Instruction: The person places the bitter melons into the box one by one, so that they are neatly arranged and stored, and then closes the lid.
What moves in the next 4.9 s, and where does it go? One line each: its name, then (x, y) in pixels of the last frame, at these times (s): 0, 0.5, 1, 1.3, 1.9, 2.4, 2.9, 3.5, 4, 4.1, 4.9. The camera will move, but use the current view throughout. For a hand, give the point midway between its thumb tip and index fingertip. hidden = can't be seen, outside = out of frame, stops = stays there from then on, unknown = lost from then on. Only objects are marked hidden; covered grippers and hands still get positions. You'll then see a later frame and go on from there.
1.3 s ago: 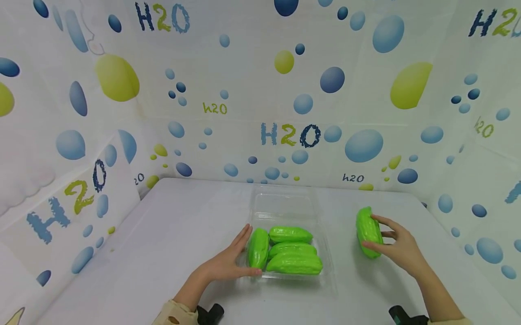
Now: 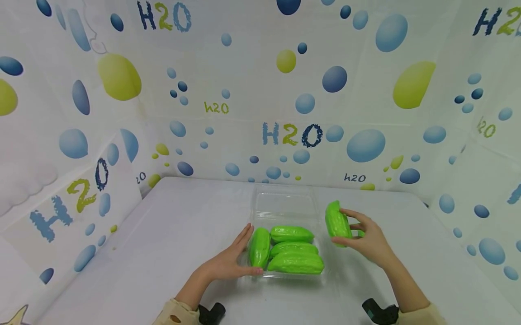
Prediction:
green bitter melon: (338, 224) (325, 224) (310, 226) (303, 227) (287, 232) (278, 235) (272, 236) (268, 239) stops
right hand: (330, 223) (317, 224) (301, 227) (294, 228) (279, 233) (269, 235) (262, 236) (256, 239) (258, 237) (259, 235) (268, 227)

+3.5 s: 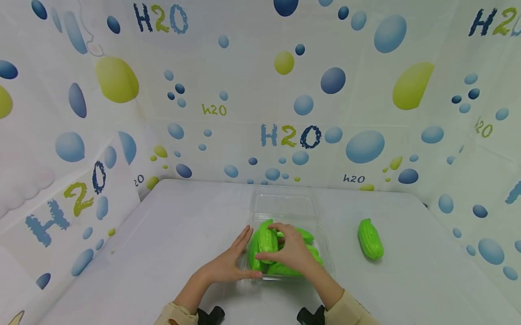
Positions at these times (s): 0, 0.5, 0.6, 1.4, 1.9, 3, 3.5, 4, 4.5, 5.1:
right hand: (255, 241) (257, 238) (258, 237) (267, 229) (281, 223) (314, 216) (330, 217) (345, 219) (356, 220) (362, 224)

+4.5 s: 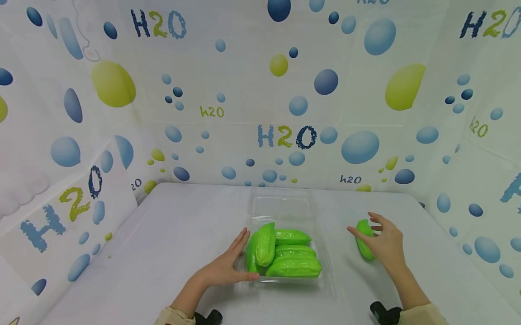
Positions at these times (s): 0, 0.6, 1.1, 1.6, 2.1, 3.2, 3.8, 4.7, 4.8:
green bitter melon: (366, 240) (366, 240) (366, 240) (367, 239) (366, 238) (365, 228) (353, 225) (328, 225) (325, 226)
right hand: (352, 221) (359, 225) (360, 228) (358, 233) (358, 233) (356, 226) (344, 223) (319, 226) (317, 226)

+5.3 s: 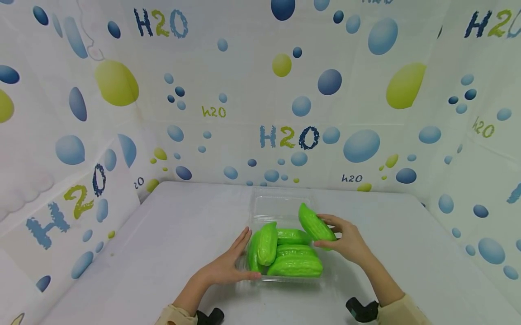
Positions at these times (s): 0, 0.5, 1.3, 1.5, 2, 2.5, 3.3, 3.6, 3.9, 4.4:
green bitter melon: (317, 227) (311, 231) (302, 238) stops
left hand: (250, 251) (250, 251) (250, 251) (250, 251) (250, 250) (250, 250) (246, 237) (242, 220) (239, 208) (241, 205)
right hand: (309, 230) (305, 235) (301, 239) (299, 240) (298, 238) (299, 237) (303, 229) (311, 216) (314, 211) (315, 209)

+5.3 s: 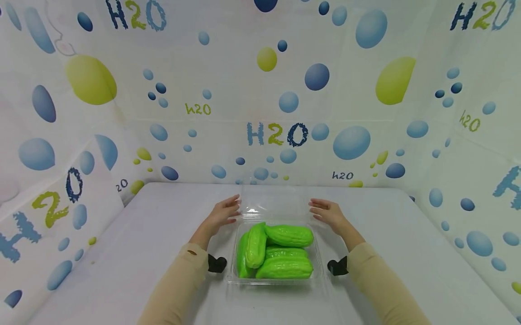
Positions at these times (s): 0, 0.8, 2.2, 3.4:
hinged lid of clear plastic box: (274, 197) (275, 186) (274, 232) (273, 245)
left hand: (233, 200) (231, 201) (225, 228) (222, 266)
right hand: (305, 204) (309, 202) (314, 230) (316, 270)

